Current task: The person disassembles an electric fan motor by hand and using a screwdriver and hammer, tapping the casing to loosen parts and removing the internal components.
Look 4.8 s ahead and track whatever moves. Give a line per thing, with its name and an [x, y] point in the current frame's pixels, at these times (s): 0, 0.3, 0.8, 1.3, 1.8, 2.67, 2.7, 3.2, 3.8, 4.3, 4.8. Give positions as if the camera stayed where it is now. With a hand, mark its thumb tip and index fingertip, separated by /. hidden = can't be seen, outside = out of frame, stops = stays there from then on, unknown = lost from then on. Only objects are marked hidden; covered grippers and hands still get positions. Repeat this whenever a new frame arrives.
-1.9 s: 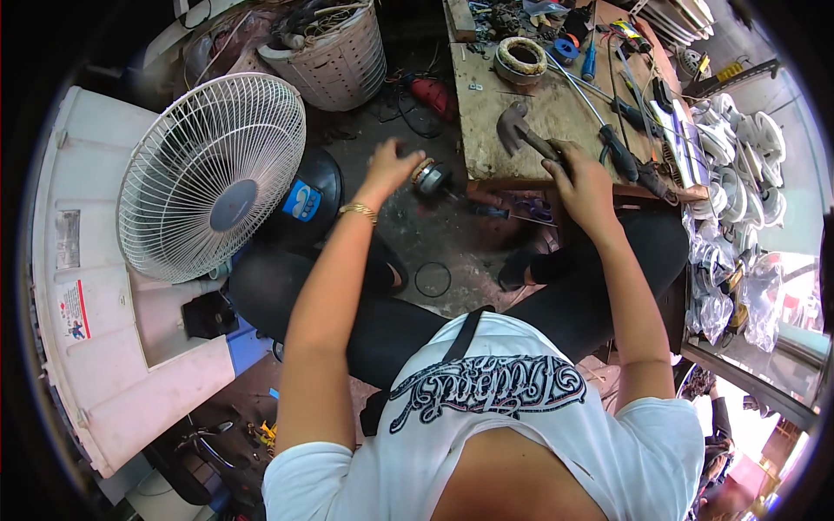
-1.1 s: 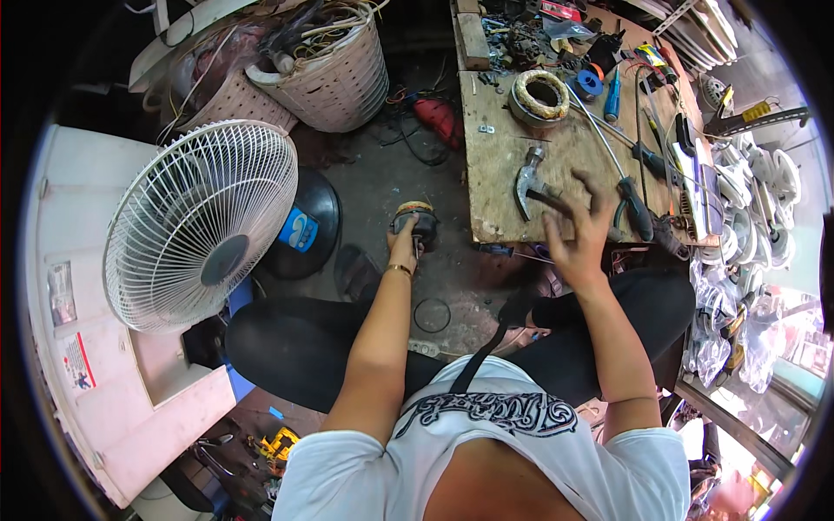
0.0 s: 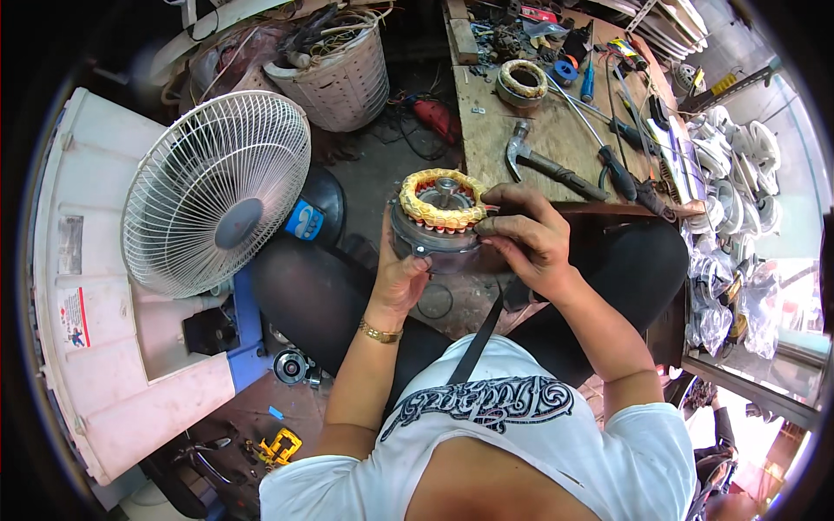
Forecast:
fan motor with gray casing and yellow windings: [440, 218] [420, 228] [395, 226] [408, 220] [412, 213] [393, 232] [396, 231] [412, 228] [416, 231] [413, 235] [421, 239]
long flathead screwdriver with blue and black handle: [476, 226] [476, 226] [476, 226] [476, 226] [519, 261] [501, 287] [507, 289] [498, 337] [430, 320] [411, 331] [445, 321]
left hand: [427, 264]/[412, 196] [342, 249]/[405, 202] [331, 230]/[391, 191] [332, 232]/[382, 201] [342, 223]/[390, 194] [341, 230]/[373, 198] [337, 235]/[368, 202] [346, 229]/[379, 198] [348, 230]/[381, 196] [347, 234]/[382, 197] [364, 233]/[393, 202]
right hand: [483, 242]/[483, 225] [561, 146]/[561, 129] [591, 131]/[589, 109] [514, 253]/[514, 237] [505, 261]/[507, 259] [510, 273]/[512, 254] [514, 279]/[509, 259] [579, 341]/[548, 295] [579, 325]/[539, 294] [579, 328]/[534, 299] [567, 332]/[517, 307]

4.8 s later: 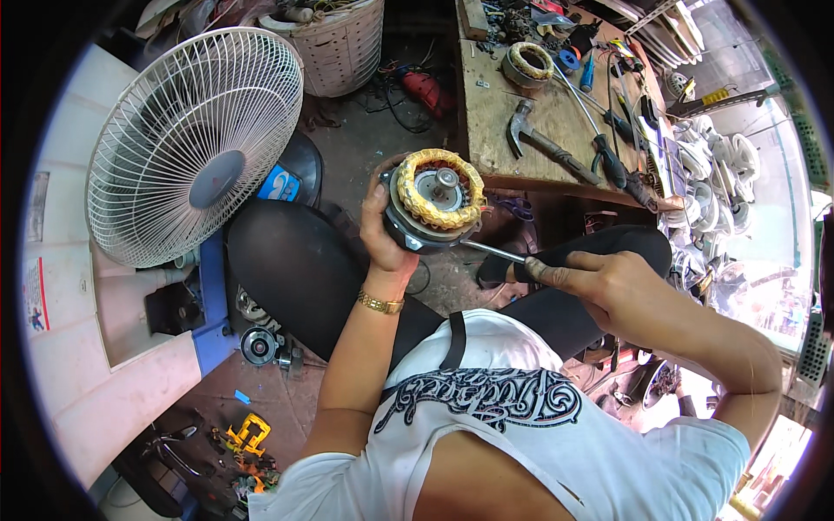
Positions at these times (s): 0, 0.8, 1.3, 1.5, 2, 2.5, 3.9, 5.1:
fan motor with gray casing and yellow windings: [434, 199] [443, 197] [436, 204] [430, 204] [418, 189] [441, 201] [479, 256] [450, 216]
long flathead screwdriver with blue and black handle: [537, 264] [569, 276] [544, 276] [534, 273] [533, 256] [547, 223] [595, 55] [508, 230]
left hand: [373, 187]/[404, 159] [372, 181]/[414, 155] [370, 186]/[408, 159] [368, 186]/[402, 159] [355, 184]/[393, 161] [381, 187]/[415, 171] [437, 198]/[493, 202] [396, 196]/[421, 174]
right hand: [586, 300]/[540, 273] [590, 294]/[550, 267] [580, 285]/[528, 266] [570, 286]/[515, 259] [538, 282]/[499, 243] [488, 232]/[499, 211] [578, 62]/[584, 34] [471, 255]/[464, 190]

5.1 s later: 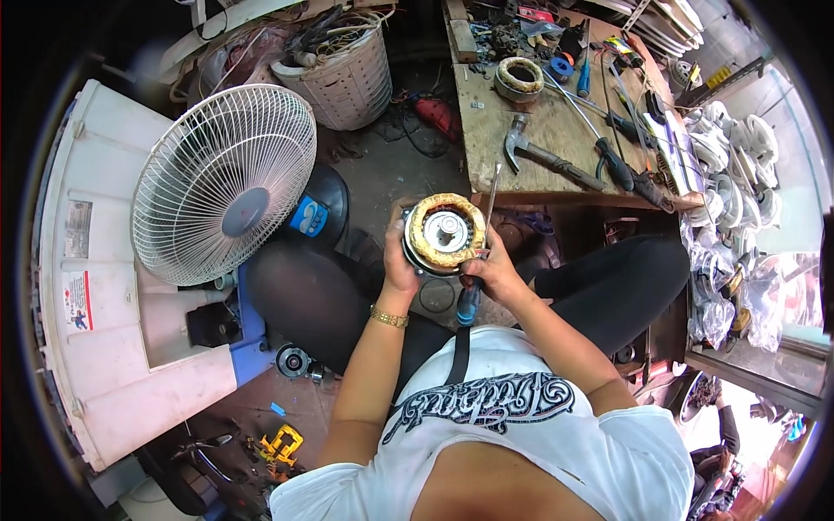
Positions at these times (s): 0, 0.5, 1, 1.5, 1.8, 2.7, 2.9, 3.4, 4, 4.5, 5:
fan motor with gray casing and yellow windings: [444, 234] [457, 240] [439, 229] [425, 221] [430, 221] [430, 207] [423, 205] [422, 216] [423, 211] [428, 235] [440, 249]
long flathead screwdriver with blue and black handle: [483, 242] [488, 247] [516, 236] [500, 240] [498, 235] [490, 211] [490, 211] [490, 211] [527, 204] [570, 197] [559, 242]
left hand: [392, 220]/[417, 198] [457, 281]/[452, 203] [447, 261]/[431, 203] [435, 243]/[410, 196] [436, 237]/[412, 195] [402, 193]/[410, 165] [378, 182]/[414, 164] [367, 186]/[416, 170] [392, 204]/[409, 176] [411, 232]/[429, 200] [430, 255]/[444, 213]
right hand: [459, 269]/[461, 209] [458, 269]/[468, 219] [504, 249]/[501, 224] [494, 246]/[492, 234] [479, 225]/[473, 211] [457, 248]/[470, 199] [493, 239]/[483, 199] [559, 127]/[559, 123] [486, 245]/[481, 229] [607, 244]/[584, 204] [635, 279]/[591, 246]

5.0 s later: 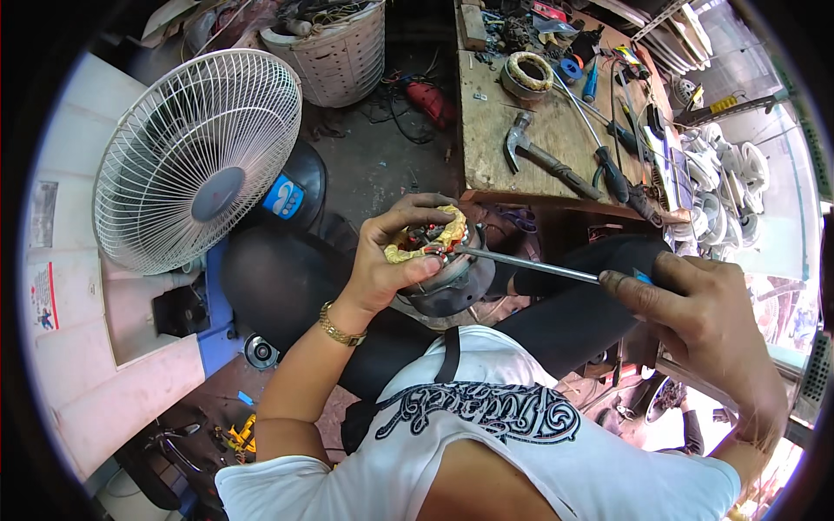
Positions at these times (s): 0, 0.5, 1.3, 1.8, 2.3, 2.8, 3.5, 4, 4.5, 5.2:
fan motor with gray casing and yellow windings: [443, 260] [442, 266] [446, 272] [443, 266] [450, 275] [444, 265] [450, 274] [454, 288] [434, 300] [248, 359]
long flathead screwdriver with blue and black handle: [589, 277] [570, 275] [596, 284] [575, 285] [612, 294] [589, 298] [610, 305] [681, 247] [658, 202] [633, 183]
left hand: [434, 268]/[450, 219] [426, 260]/[446, 217] [427, 277]/[457, 228] [409, 270]/[444, 215] [423, 286]/[459, 231] [417, 274]/[448, 217] [434, 287]/[460, 238] [430, 302]/[458, 211] [371, 329]/[404, 213] [240, 341]/[229, 339]
right hand: [648, 314]/[614, 280] [629, 318]/[592, 277] [659, 319]/[619, 283] [622, 313]/[590, 280] [661, 323]/[622, 286] [623, 320]/[593, 284] [637, 328]/[608, 296] [677, 289]/[651, 240] [659, 224]/[636, 198] [647, 201]/[633, 189]

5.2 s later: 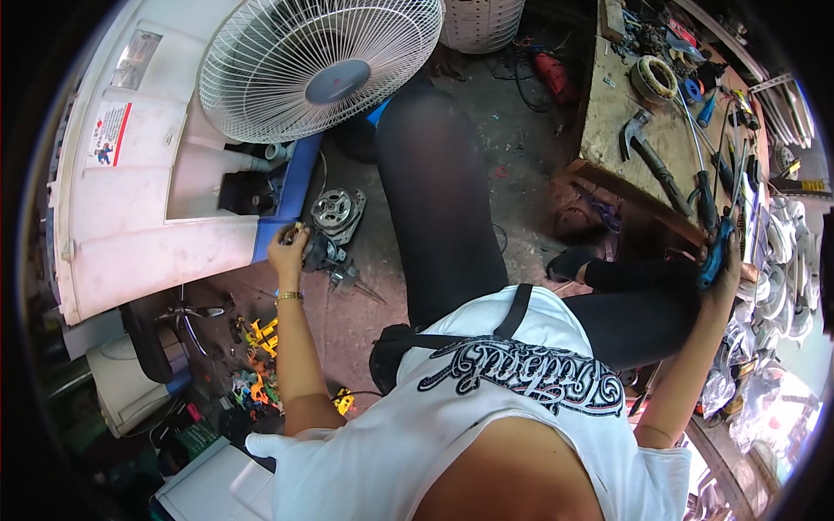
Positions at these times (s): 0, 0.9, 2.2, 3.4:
long flathead screwdriver with blue and black handle: [731, 208] [718, 185] [747, 191] [747, 191]
ring-shaped stator with pale windings: [653, 81] [653, 81] [658, 79] [610, 153]
left hand: [309, 227]/[298, 223] [330, 234]/[293, 223] [348, 14]/outside [632, 167]/[589, 109]
right hand: [734, 238]/[725, 223] [707, 230]/[714, 209] [660, 105]/[669, 77] [667, 128]/[633, 100]

